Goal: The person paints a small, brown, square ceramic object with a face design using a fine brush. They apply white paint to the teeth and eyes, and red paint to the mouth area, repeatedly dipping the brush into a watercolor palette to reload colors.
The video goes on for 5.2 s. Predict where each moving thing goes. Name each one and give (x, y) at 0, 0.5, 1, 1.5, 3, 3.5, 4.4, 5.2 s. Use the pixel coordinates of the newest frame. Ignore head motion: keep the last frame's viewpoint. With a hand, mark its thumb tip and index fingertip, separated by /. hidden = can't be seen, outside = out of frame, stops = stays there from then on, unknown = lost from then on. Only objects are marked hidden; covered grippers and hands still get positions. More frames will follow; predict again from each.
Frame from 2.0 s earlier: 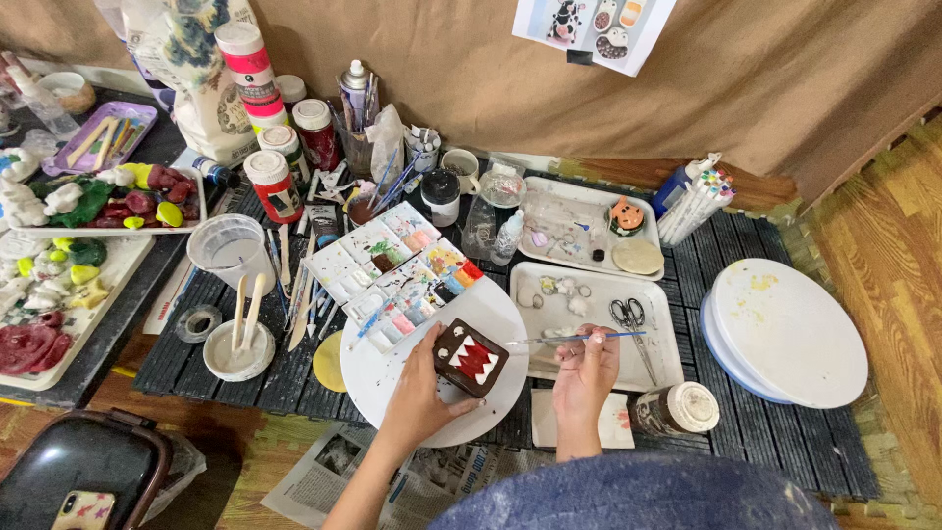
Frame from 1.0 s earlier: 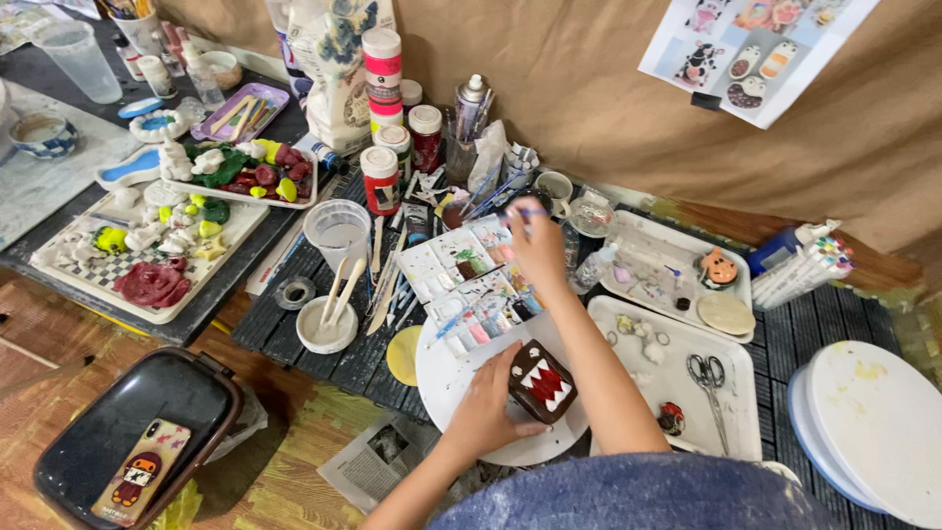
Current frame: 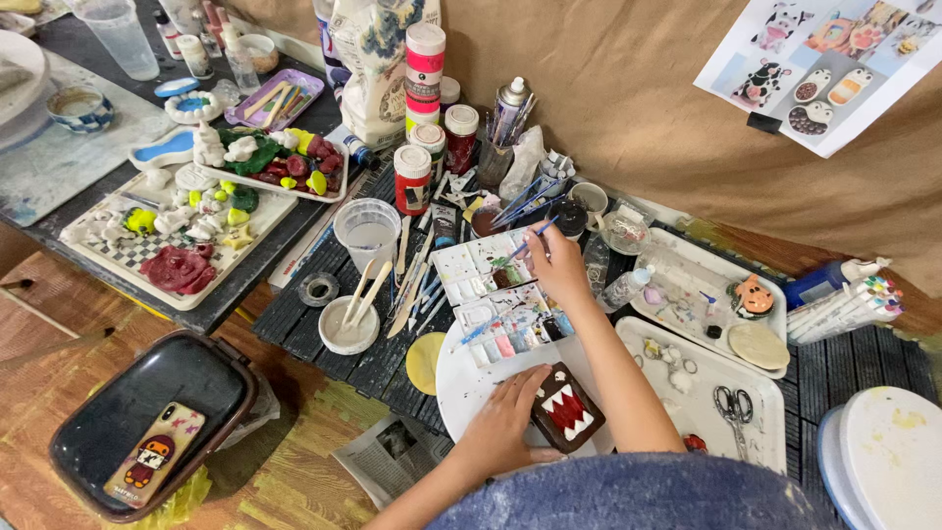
fine blue-handled paintbrush: (531, 240) (522, 252) (522, 268) (515, 268) (524, 271) (676, 438) (617, 463) (625, 433)
right hand: (527, 236)/(526, 237) (517, 256)/(514, 255) (518, 273)/(512, 270) (514, 273)/(507, 271) (518, 277)/(514, 272) (683, 424)/(672, 415) (592, 440)/(593, 435) (601, 424)/(602, 421)

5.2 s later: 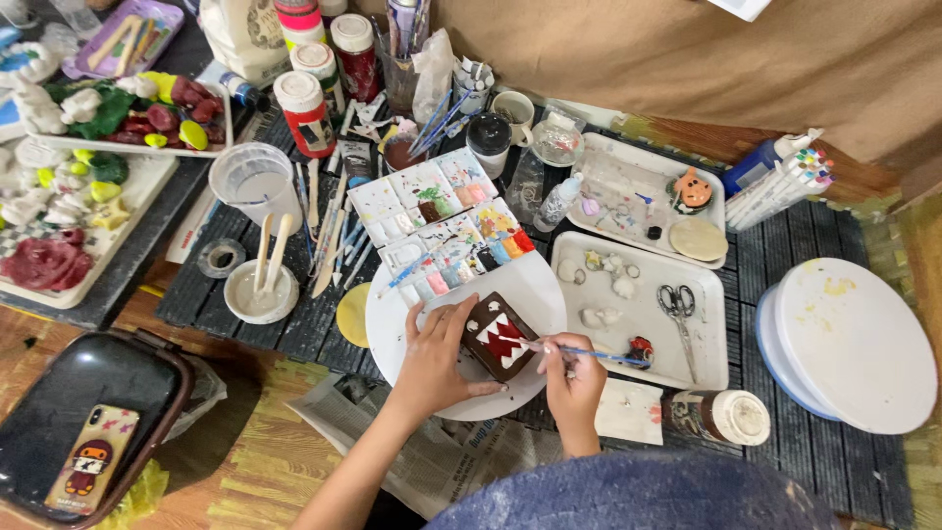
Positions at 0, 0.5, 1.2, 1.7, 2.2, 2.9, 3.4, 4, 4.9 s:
fine blue-handled paintbrush: (574, 350) (569, 332) (558, 355) (569, 355) (572, 351) (556, 355) (554, 354) (560, 356) (548, 319)
right hand: (550, 346)/(551, 342) (547, 329)/(545, 326) (534, 345)/(533, 340) (543, 343)/(538, 338) (550, 343)/(546, 338) (527, 346)/(527, 341) (532, 346)/(530, 341) (536, 347)/(534, 341) (524, 321)/(518, 322)

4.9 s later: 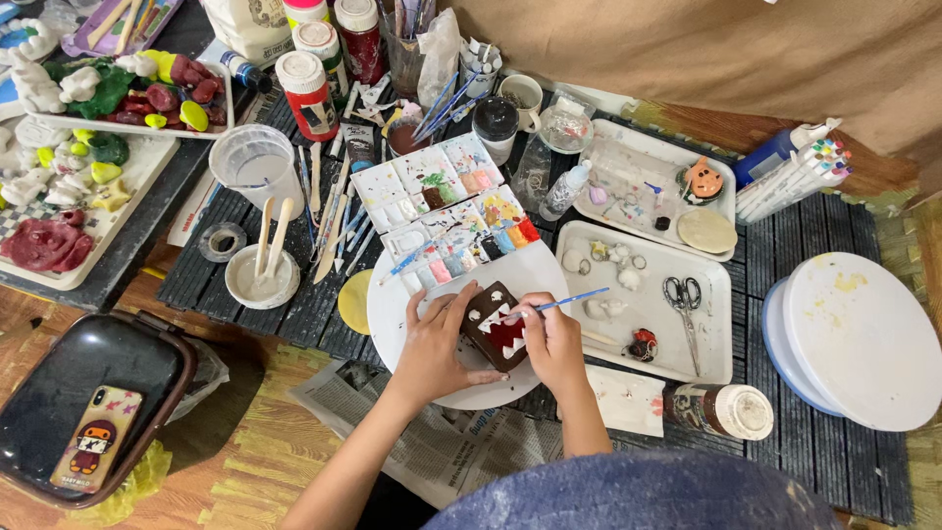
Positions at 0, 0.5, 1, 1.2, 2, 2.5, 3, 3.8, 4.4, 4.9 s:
fine blue-handled paintbrush: (552, 305) (556, 308) (556, 304) (565, 305) (556, 341) (552, 352) (553, 351) (561, 346) stops
right hand: (527, 308)/(521, 308) (529, 310)/(525, 310) (531, 307)/(528, 305) (539, 307)/(533, 306) (532, 332)/(524, 329) (527, 340)/(519, 336) (529, 340)/(523, 340) (535, 333)/(536, 329) stops

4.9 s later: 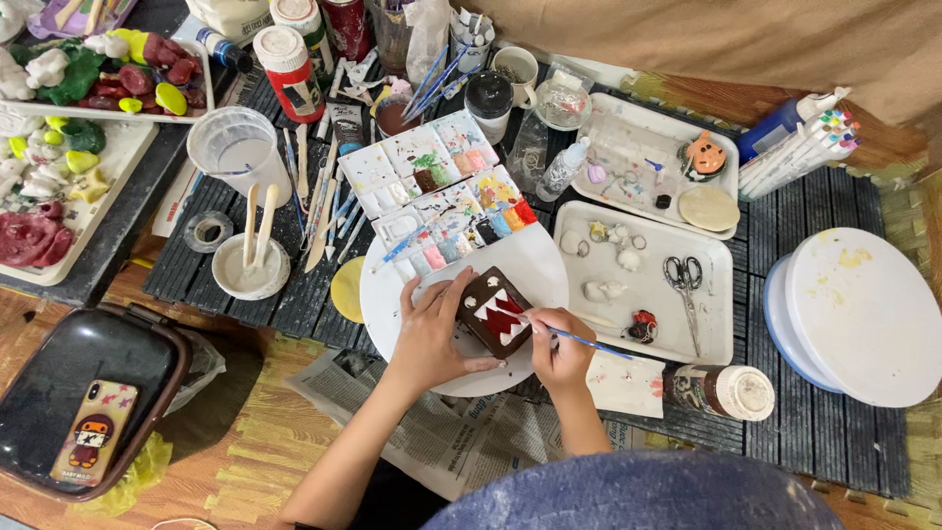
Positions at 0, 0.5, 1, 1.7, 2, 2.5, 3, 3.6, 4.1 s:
fine blue-handled paintbrush: (564, 333) (560, 328) (560, 330) (567, 319) (564, 307) (542, 325) (561, 321) stops
right hand: (537, 316)/(536, 312) (532, 312)/(534, 308) (531, 313)/(533, 311) (539, 306)/(538, 304) (536, 298)/(533, 297) (517, 306)/(523, 309) (534, 307)/(535, 307) (544, 311)/(538, 306) (547, 312)/(540, 309)

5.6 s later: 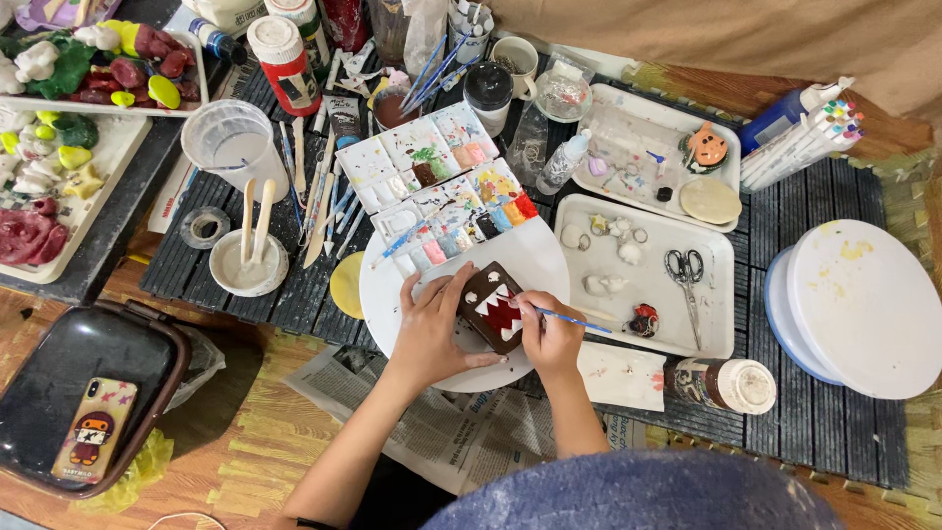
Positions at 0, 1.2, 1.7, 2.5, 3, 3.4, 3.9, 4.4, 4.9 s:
fine blue-handled paintbrush: (555, 314) (558, 301) (556, 301) (549, 288) (556, 289) (580, 298) (558, 320) (577, 298) (567, 311)
right hand: (525, 299)/(525, 296) (528, 299)/(523, 301) (528, 295)/(525, 295) (517, 288)/(516, 293) (526, 287)/(523, 289) (558, 291)/(547, 293) (536, 308)/(531, 307) (553, 290)/(547, 291) (545, 297)/(536, 297)

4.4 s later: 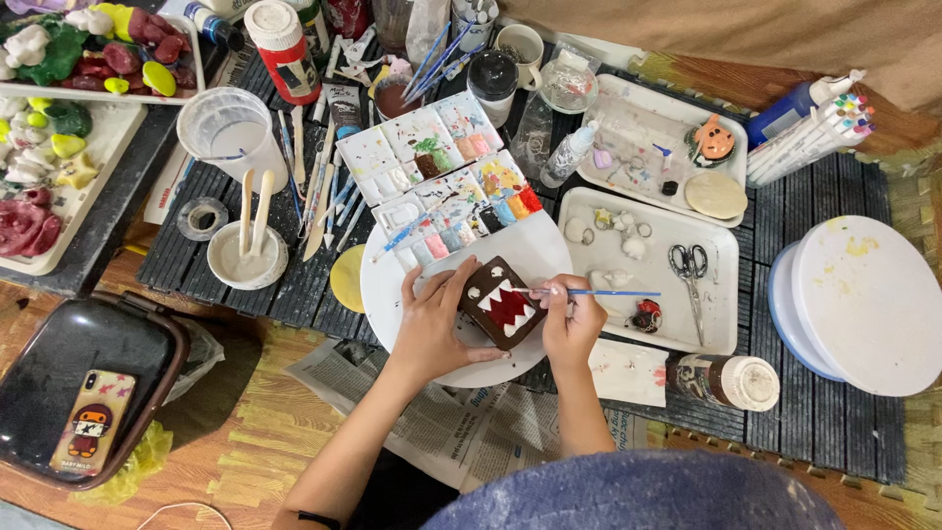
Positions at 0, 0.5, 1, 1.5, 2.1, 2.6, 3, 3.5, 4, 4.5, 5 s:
fine blue-handled paintbrush: (581, 291) (571, 305) (568, 307) (592, 293) (576, 293) (557, 213) (439, 141) (425, 155) (560, 226) (585, 311) (578, 301)
right hand: (557, 284)/(551, 284) (549, 291)/(540, 291) (542, 292)/(538, 290) (568, 294)/(559, 299) (551, 299)/(545, 303) (530, 218)/(528, 213) (414, 162)/(418, 157) (408, 176)/(415, 170) (546, 222)/(537, 225) (577, 310)/(567, 312) (558, 312)/(547, 315)

